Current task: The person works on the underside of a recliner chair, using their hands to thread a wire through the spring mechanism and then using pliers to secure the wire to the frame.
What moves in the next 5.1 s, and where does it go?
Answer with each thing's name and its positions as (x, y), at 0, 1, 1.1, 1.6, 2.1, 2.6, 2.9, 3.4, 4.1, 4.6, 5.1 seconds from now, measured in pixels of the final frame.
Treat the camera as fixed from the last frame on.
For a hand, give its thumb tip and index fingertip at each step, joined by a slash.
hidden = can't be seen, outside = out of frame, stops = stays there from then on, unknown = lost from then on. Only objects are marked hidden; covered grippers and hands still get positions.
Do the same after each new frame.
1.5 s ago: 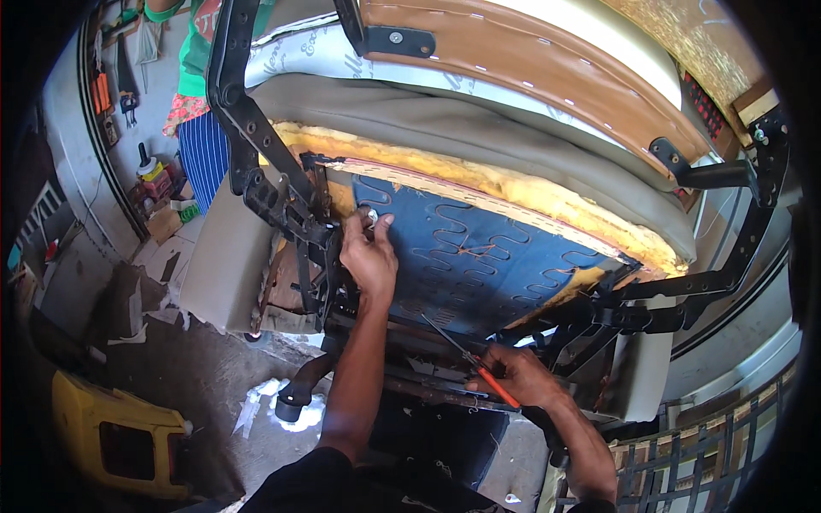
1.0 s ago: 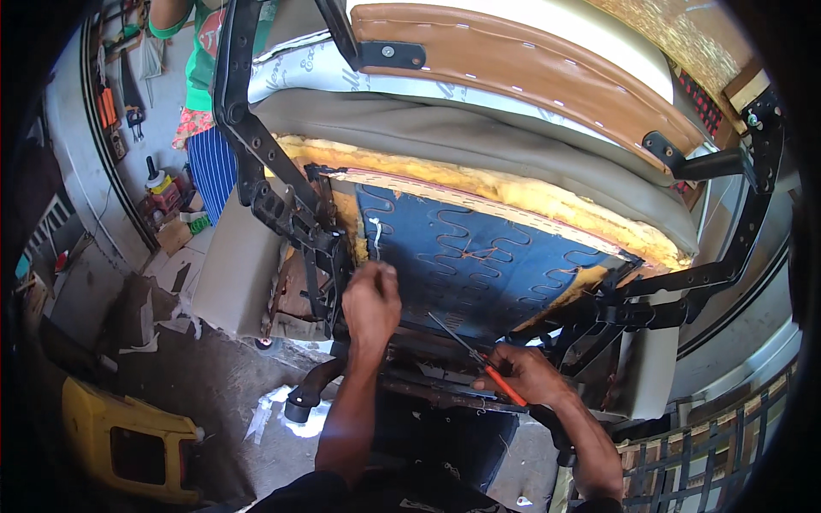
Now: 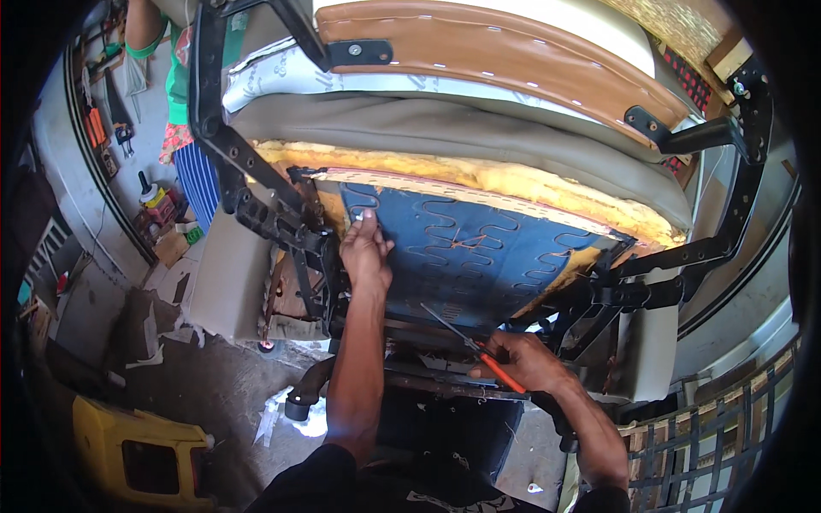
white string: (361, 218) (360, 217) (358, 218) (362, 215) (367, 220) (366, 217) (370, 217) (366, 239) (365, 219) (368, 219) (369, 230)
left hand: (368, 208)/(373, 224) (353, 237)/(358, 225) (350, 231)/(356, 220) (355, 217)/(362, 216) (361, 235)/(367, 220) (364, 221)/(354, 209) (363, 218)/(361, 210) (383, 275)/(383, 275) (360, 221)/(364, 220) (366, 230)/(364, 221) (365, 215)/(359, 209)

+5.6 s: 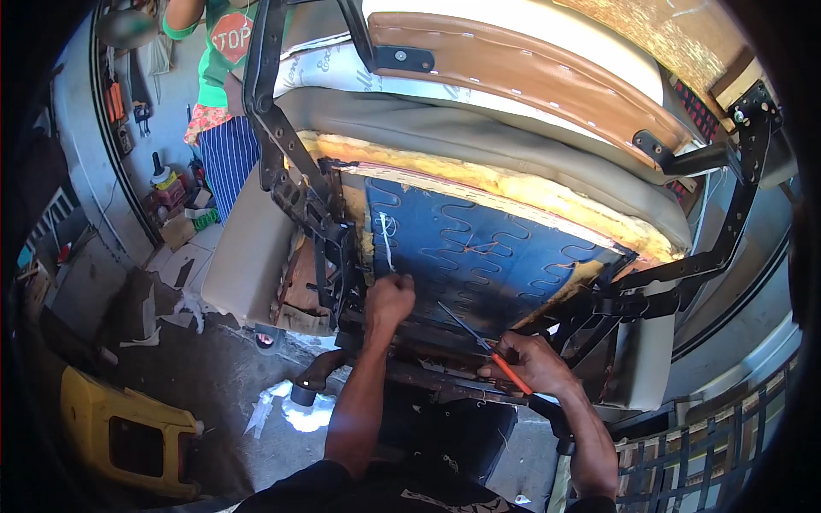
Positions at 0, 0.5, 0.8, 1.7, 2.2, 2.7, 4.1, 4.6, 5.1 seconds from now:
orange-handled scissors: (489, 350) (486, 353) (485, 353) (490, 353) (489, 352) (490, 349) (487, 352) (487, 355) (473, 325)
white string: (386, 239) (387, 224) (387, 224) (390, 218) (389, 231) (392, 230) (386, 215) (386, 226) (386, 217)
left hand: (398, 270)/(395, 275) (382, 228)/(383, 219) (373, 229)/(380, 219) (388, 212)/(396, 219) (381, 236)/(390, 241) (384, 224)/(383, 224) (371, 219)/(385, 215) (382, 239)/(382, 227) (385, 223)/(378, 208)
right hand: (482, 375)/(502, 363) (484, 375)/(502, 362) (483, 377)/(503, 364) (483, 377)/(504, 367) (485, 375)/(505, 362) (485, 373)/(505, 362) (483, 375)/(503, 365) (484, 378)/(503, 367) (465, 361)/(483, 341)

